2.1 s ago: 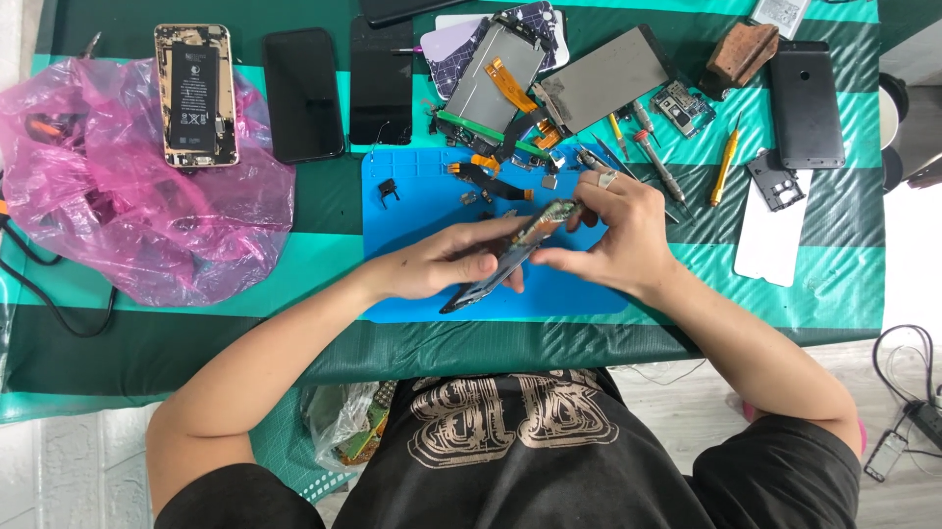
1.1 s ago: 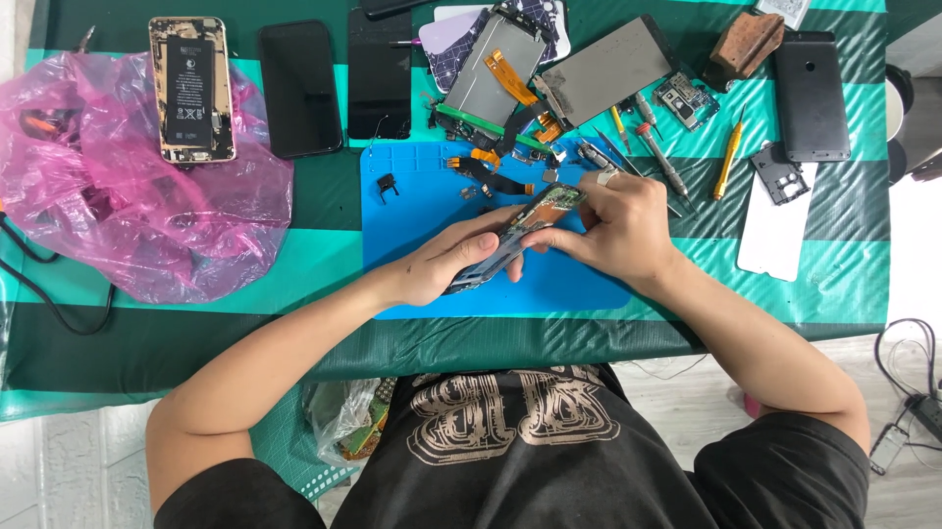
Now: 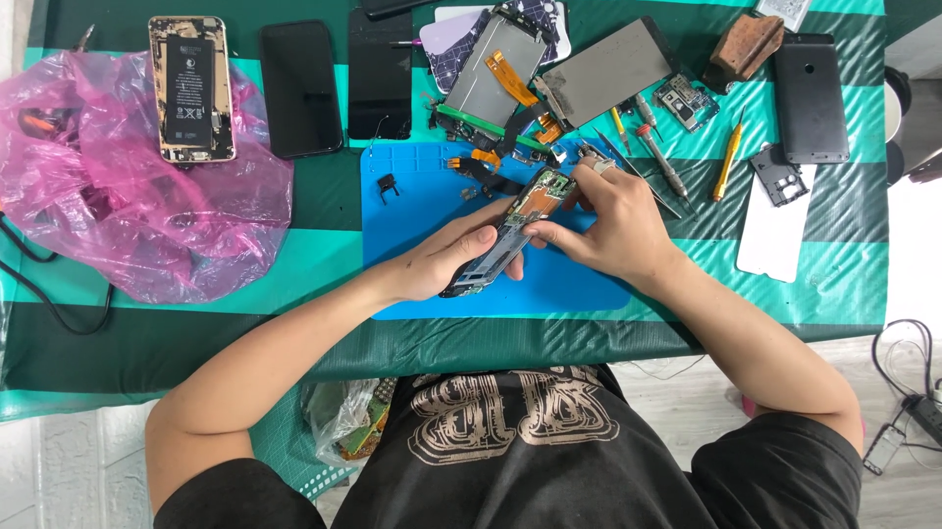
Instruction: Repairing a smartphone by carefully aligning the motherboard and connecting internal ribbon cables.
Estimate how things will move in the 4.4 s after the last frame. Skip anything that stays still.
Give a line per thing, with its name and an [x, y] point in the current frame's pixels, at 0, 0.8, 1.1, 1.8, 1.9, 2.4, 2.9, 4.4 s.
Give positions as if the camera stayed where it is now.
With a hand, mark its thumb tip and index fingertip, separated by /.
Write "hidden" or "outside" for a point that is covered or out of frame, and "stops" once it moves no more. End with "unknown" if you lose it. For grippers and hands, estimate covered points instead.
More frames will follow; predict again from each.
smartphone chassis with metal midframe: [508, 234] [509, 232] [510, 232] [502, 221] [504, 221] [491, 201] [483, 193] [500, 267]
green motherboard with metal and copper shields: [539, 200] [540, 198] [546, 203] [534, 242] [529, 254] [533, 240] [527, 239] [554, 183]
left hand: [492, 232]/[539, 206] [496, 234]/[541, 210] [491, 234]/[542, 219] [491, 221]/[535, 194] [488, 213]/[525, 187] [474, 190]/[494, 161] [456, 170]/[510, 179] [513, 229]/[506, 171]
right hand: [527, 230]/[574, 210] [531, 226]/[571, 224] [535, 231]/[588, 236] [533, 236]/[581, 233] [533, 232]/[560, 219] [577, 207]/[550, 178] [551, 223]/[536, 210] [581, 177]/[578, 165]

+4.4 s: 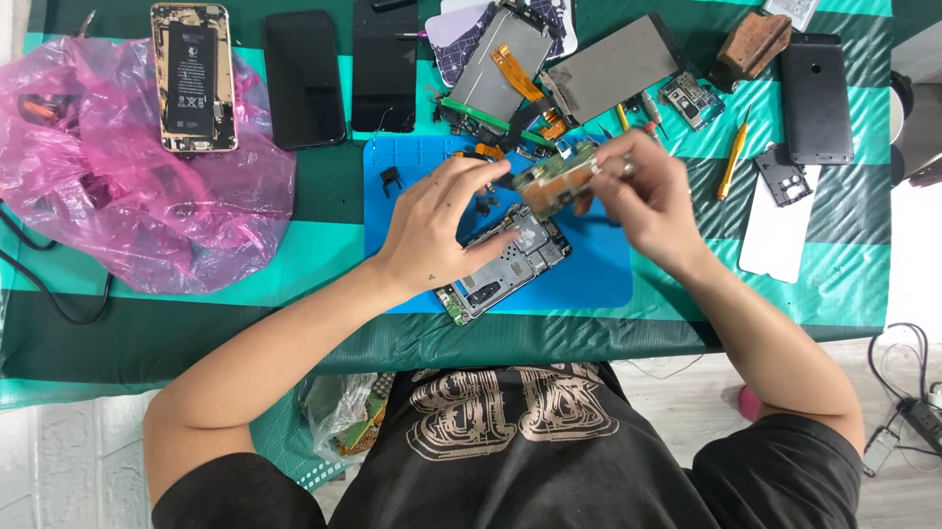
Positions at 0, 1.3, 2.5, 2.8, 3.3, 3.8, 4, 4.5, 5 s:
green motherboard with metal and copper shields: [559, 181] [527, 204] [524, 211] stops
left hand: [517, 226]/[511, 168] [504, 207]/[514, 198] [498, 207]/[496, 200] [495, 209]/[496, 201] [493, 213]/[498, 208] [494, 218]/[502, 209] [504, 224]/[509, 224] [506, 216]/[506, 223] [505, 214]/[507, 221]
right hand: [586, 175]/[583, 163] [582, 183]/[568, 158] [543, 217]/[543, 211] [540, 219]/[541, 214] [539, 221]/[540, 218] [548, 205]/[546, 203] [549, 207]/[543, 205] stops

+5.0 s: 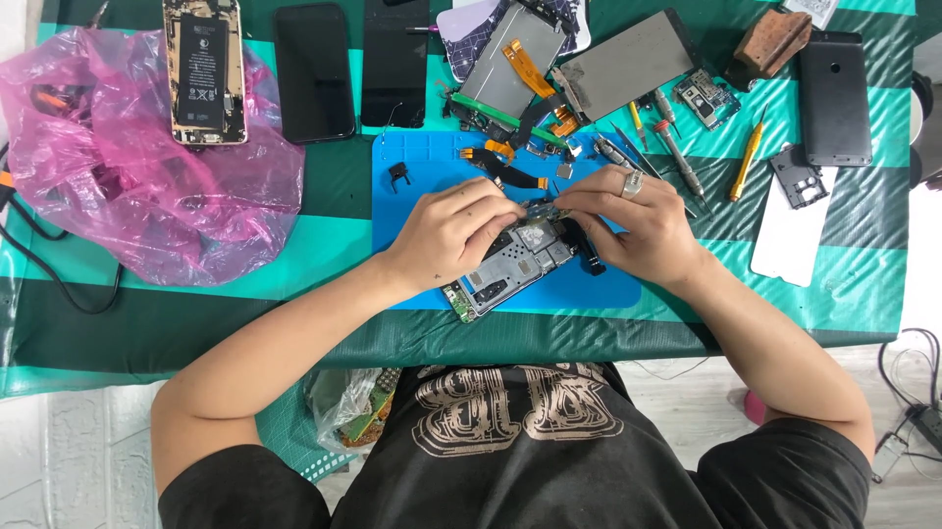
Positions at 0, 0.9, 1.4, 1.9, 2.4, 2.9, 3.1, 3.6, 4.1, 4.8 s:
small black camera module: hidden hidden hidden hidden [509, 207] [487, 190] [479, 183] [458, 166] stops
left hand: [515, 212]/[517, 219] [522, 214]/[526, 209] [524, 221]/[528, 211] [510, 219]/[533, 206] [510, 213]/[529, 200] [480, 179]/[493, 182] [481, 183]/[494, 180] [531, 258]/[541, 198] [509, 226]/[496, 199] [508, 202]/[506, 172]
right hand: [566, 206]/[559, 208] [567, 207]/[556, 219] [566, 211]/[551, 221] [560, 223]/[547, 229] [563, 222]/[554, 231] [566, 215]/[559, 222] [566, 215]/[560, 223] [567, 233]/[558, 238] [548, 245]/[551, 253] [554, 219]/[548, 222]

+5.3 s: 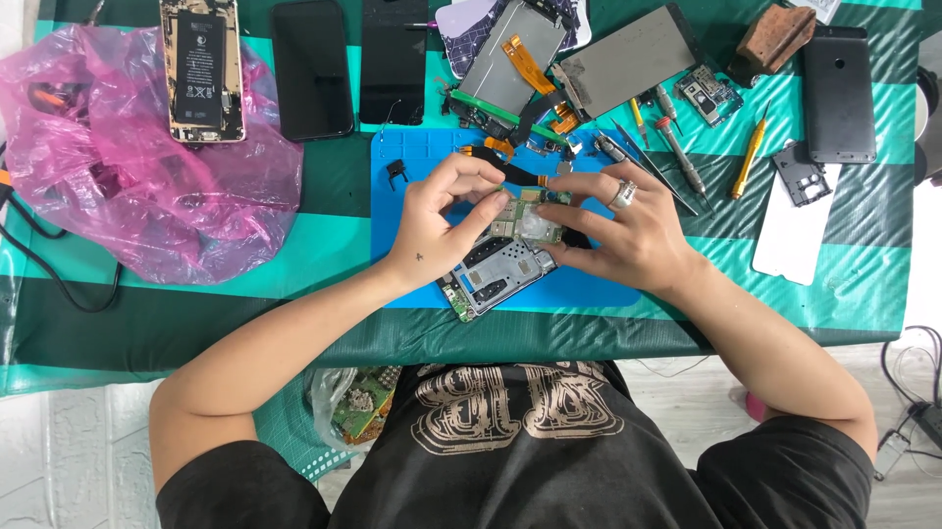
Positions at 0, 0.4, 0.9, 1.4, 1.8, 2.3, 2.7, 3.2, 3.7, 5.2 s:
green motherboard with metal and copper shields: [530, 215] [539, 196] [537, 198] [537, 197] [535, 210] [530, 219] [518, 235] [522, 224] [522, 221] [530, 229]
left hand: [503, 194]/[503, 178] [525, 230]/[518, 164] [525, 223]/[516, 170] [523, 223]/[511, 174] [527, 236]/[526, 180] [529, 235]/[537, 184] [531, 257]/[524, 213] [519, 238]/[527, 190] [512, 232]/[530, 181] [524, 238]/[539, 201]
right hand: [540, 234]/[539, 213] [558, 214]/[558, 188] [564, 217]/[564, 219] [567, 216]/[575, 221] [566, 236]/[570, 242] [543, 237]/[537, 234] [546, 233]/[538, 222] [548, 227]/[536, 211] [550, 233]/[544, 191] [538, 238]/[539, 197]

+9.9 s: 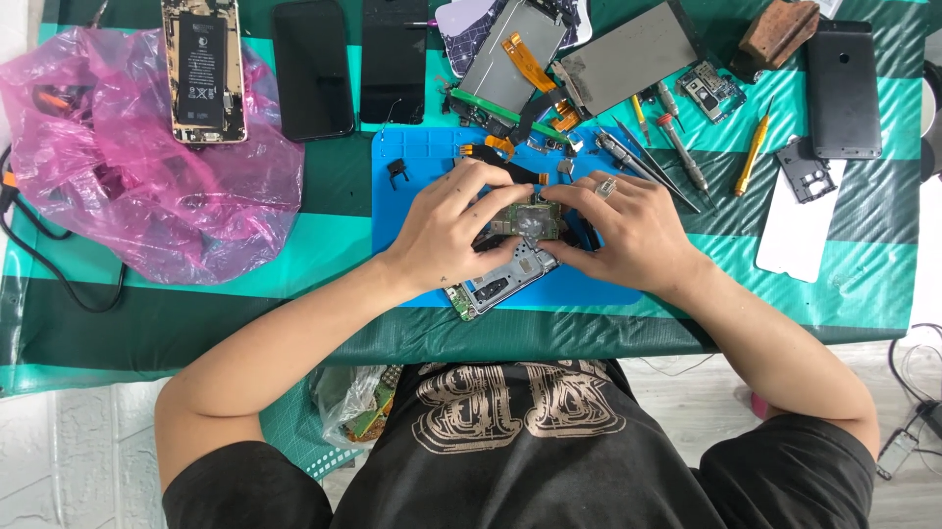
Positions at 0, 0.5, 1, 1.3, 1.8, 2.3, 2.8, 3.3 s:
green motherboard with metal and copper shields: [524, 220] [525, 238] [532, 242] [529, 238] [519, 220] [509, 227] [525, 215] [494, 191]
left hand: [518, 229]/[530, 193] [530, 253]/[541, 212] [535, 258]/[546, 215] [526, 250]/[538, 201] [518, 233]/[530, 176] [517, 226]/[523, 204] [516, 219]/[524, 194] [489, 181]/[498, 152]
right hand: [543, 236]/[542, 194] [537, 246]/[542, 205] [530, 257]/[540, 212] [537, 247]/[538, 210] [556, 224]/[545, 182] [550, 221]/[541, 219] [548, 226]/[544, 218] [554, 218]/[549, 217]

